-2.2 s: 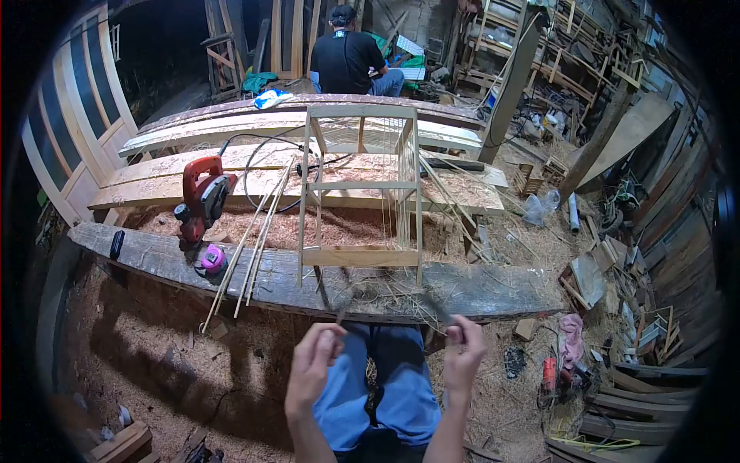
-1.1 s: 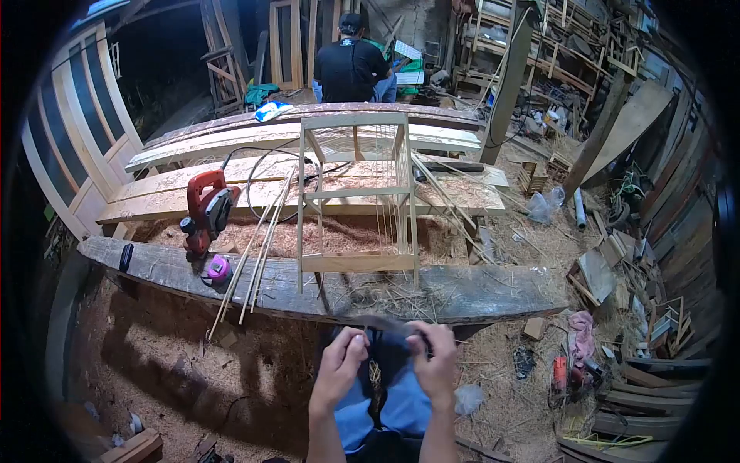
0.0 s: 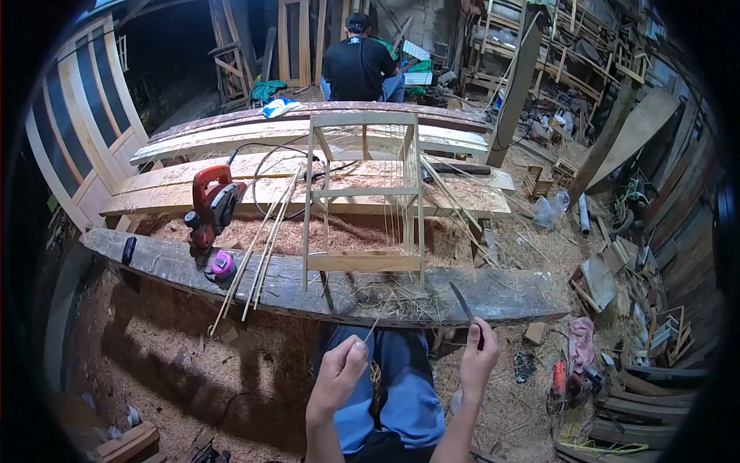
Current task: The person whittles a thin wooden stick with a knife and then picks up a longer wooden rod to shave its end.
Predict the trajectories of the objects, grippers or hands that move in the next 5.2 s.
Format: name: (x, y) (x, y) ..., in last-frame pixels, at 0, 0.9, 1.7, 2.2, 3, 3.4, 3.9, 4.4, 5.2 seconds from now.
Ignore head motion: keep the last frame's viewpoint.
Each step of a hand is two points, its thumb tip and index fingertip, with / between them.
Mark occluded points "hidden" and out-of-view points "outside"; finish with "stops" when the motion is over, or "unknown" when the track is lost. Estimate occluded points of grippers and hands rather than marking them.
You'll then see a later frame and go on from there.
knife with dark handle: (467, 310) (351, 350) (407, 327) (362, 343) (428, 325) (410, 321) (370, 341) (371, 343) (468, 318)
thin wooden stick: (371, 331) (375, 328) (373, 336) (385, 328) (376, 327) (357, 315) (384, 322) (389, 328) (342, 326)
left hand: (363, 338)/(362, 361) (362, 340)/(362, 361) (363, 344)/(358, 364) (365, 349)/(363, 365) (359, 343)/(353, 363) (347, 331)/(353, 346) (370, 342)/(374, 337) (375, 346)/(377, 348) (334, 341)/(339, 342)
right hand: (474, 322)/(476, 316) (360, 355)/(368, 341) (417, 333)/(426, 326) (380, 351)/(392, 338) (433, 331)/(447, 325) (420, 330)/(432, 325) (384, 349)/(398, 336) (385, 351)/(398, 336) (473, 325)/(480, 322)

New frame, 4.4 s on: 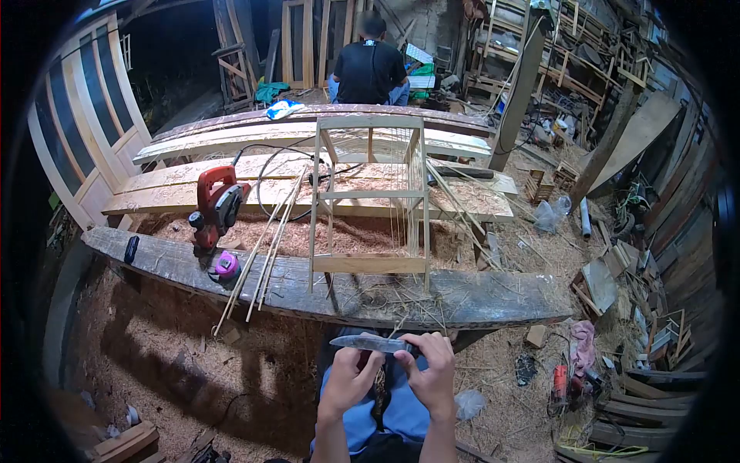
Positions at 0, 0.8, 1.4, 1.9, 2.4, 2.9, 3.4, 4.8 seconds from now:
knife with dark handle: (377, 344) (472, 320) (374, 344) (460, 322) (365, 348) (392, 334) (396, 331) (370, 338)
thin wooden stick: (394, 329) (349, 327) (401, 328) (361, 328) (396, 329) (381, 333) (379, 332) (393, 326)
left hand: (381, 347)/(383, 349) (340, 342)/(345, 343) (384, 349)/(389, 344) (355, 340)/(360, 323) (385, 344)/(388, 330) (381, 339)/(387, 327) (376, 334)/(379, 326) (384, 339)/(387, 337)
right hand: (391, 351)/(403, 337) (477, 326)/(484, 324) (385, 351)/(399, 338) (463, 326)/(465, 324) (382, 352)/(393, 338) (401, 340)/(411, 329) (405, 338)/(413, 329) (385, 346)/(394, 333)

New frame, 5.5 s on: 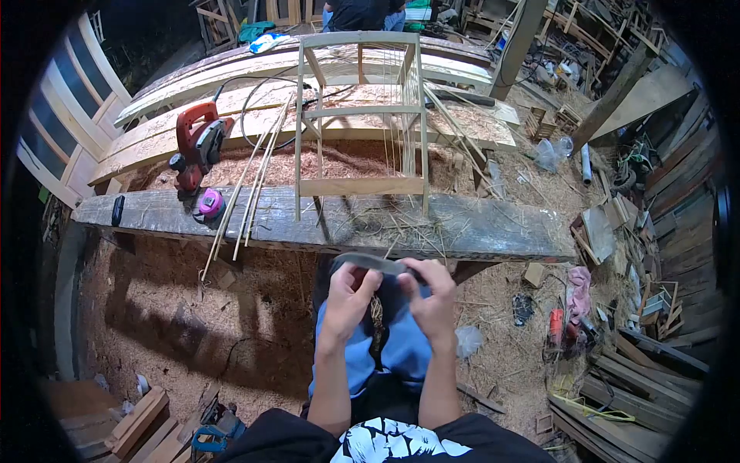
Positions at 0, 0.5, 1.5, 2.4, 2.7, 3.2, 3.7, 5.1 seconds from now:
knife with dark handle: (382, 265) (450, 242) (418, 252) (376, 277) (461, 243) (350, 283) (362, 284) (390, 263)
thin wooden stick: (387, 252) (376, 259) (375, 254) (398, 254) (364, 257) (373, 259) (390, 258) (386, 258)
left hand: (377, 262)/(379, 262) (361, 272)/(365, 273) (369, 267)/(373, 264) (385, 278)/(386, 273) (351, 279)/(353, 278) (359, 279)/(360, 273) (371, 287)/(370, 281) (371, 281)/(375, 279)
right hand: (395, 274)/(405, 261) (459, 251)/(464, 247) (425, 261)/(435, 252) (391, 286)/(404, 266) (467, 253)/(473, 252) (364, 291)/(378, 269) (375, 289)/(391, 268) (404, 268)/(418, 257)

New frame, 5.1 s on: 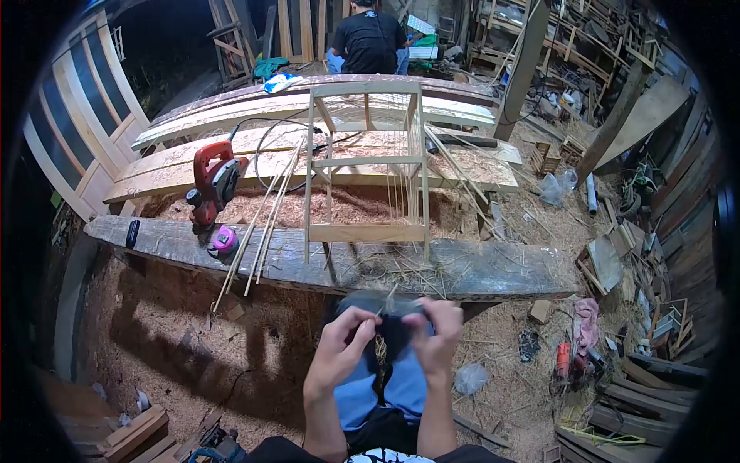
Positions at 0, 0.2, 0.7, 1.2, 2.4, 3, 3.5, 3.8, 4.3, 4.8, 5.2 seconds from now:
knife with dark handle: (391, 306) (470, 284) (343, 321) (455, 288) (428, 317) (422, 294) (386, 305) (403, 301) (379, 313) (385, 326) (400, 317)
thin wooden stick: (387, 301) (344, 300) (370, 302) (364, 312) (344, 328) (357, 270) (361, 269) (360, 249) (397, 290) (448, 257) (439, 259)
left hand: (372, 322)/(376, 320) (333, 317)/(342, 318) (362, 317)/(368, 317) (351, 325)/(358, 333) (384, 321)/(385, 318) (354, 299)/(343, 286) (366, 301)/(375, 302) (369, 300)/(375, 301) (383, 313)/(391, 307) (398, 323)/(407, 317) (399, 320)/(404, 325)
right hand: (404, 310)/(417, 300) (475, 295)/(479, 294) (357, 327)/(371, 313) (462, 292)/(466, 293) (413, 309)/(420, 312) (406, 306)/(406, 319) (382, 323)/(382, 328) (402, 317)/(402, 313) (393, 322)/(402, 308) (400, 331)/(411, 312) (412, 322)/(425, 307)

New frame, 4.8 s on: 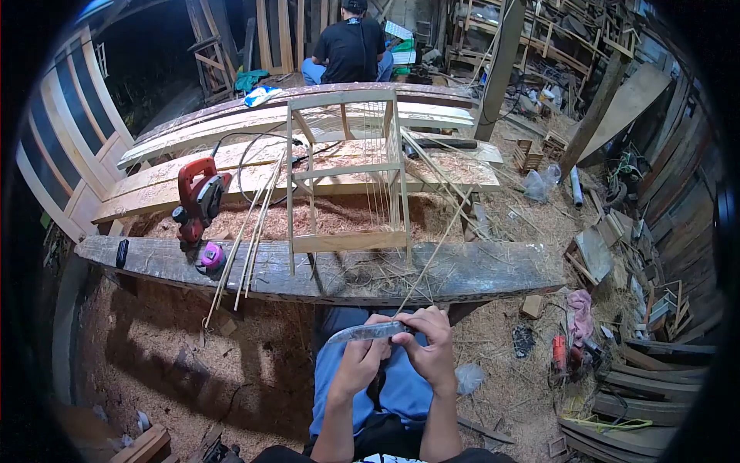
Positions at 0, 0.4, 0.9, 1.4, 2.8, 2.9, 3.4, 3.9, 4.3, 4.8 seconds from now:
knife with dark handle: (372, 332) (387, 322) (440, 290) (404, 298) (404, 308) (415, 303) (417, 295) (422, 293) (435, 286) (424, 298)
thin wooden stick: (430, 260) (421, 263) (414, 290) (384, 280) (405, 299) (409, 303) (403, 305) (400, 309) (398, 312) (366, 295)
left hand: (385, 328)/(393, 321) (386, 325)/(391, 329) (368, 334)/(375, 343) (373, 326)/(381, 326) (387, 332)/(392, 333) (387, 333)/(392, 334) (380, 335)/(384, 334) (374, 339)/(378, 337) (368, 344)/(372, 342) (358, 320)/(364, 326)
right hand: (387, 336)/(397, 316) (398, 327)/(410, 311) (442, 295)/(456, 288) (411, 307)/(426, 293) (410, 316)/(426, 301) (417, 310)/(434, 298) (422, 305)/(439, 294) (424, 303)/(440, 295) (433, 300)/(446, 296) (416, 305)/(421, 300)

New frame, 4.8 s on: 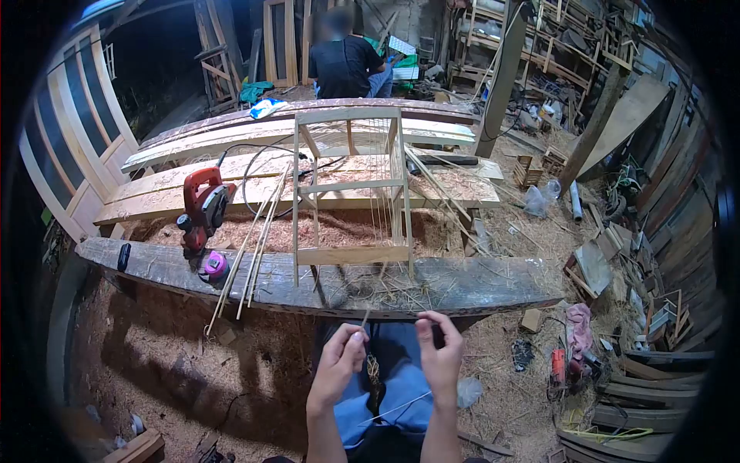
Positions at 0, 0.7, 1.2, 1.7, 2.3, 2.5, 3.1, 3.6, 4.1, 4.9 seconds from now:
knife with dark handle: (425, 310) (446, 307) (389, 328) (353, 353) (397, 327) (362, 342) (374, 342) (409, 318) (358, 335) (375, 330)
thin wooden stick: (369, 307) (401, 335) (405, 288) (411, 288) (379, 313) (391, 307) (411, 296) (374, 315) (375, 296) (373, 297)
left hand: (360, 331)/(366, 337) (380, 347)/(384, 352) (371, 339)/(379, 343) (369, 344)/(375, 341) (365, 333)/(371, 340) (380, 336)/(385, 329) (379, 343)/(385, 346) (361, 336)/(368, 341) (352, 333)/(360, 334) (355, 333)/(361, 338)
right hand: (418, 317)/(422, 313) (414, 318)/(412, 319) (386, 333)/(387, 317) (371, 354)/(374, 328) (413, 329)/(418, 313) (381, 346)/(385, 325) (390, 346)/(396, 326) (415, 326)/(424, 312) (373, 343)/(380, 324) (386, 337)/(393, 324)

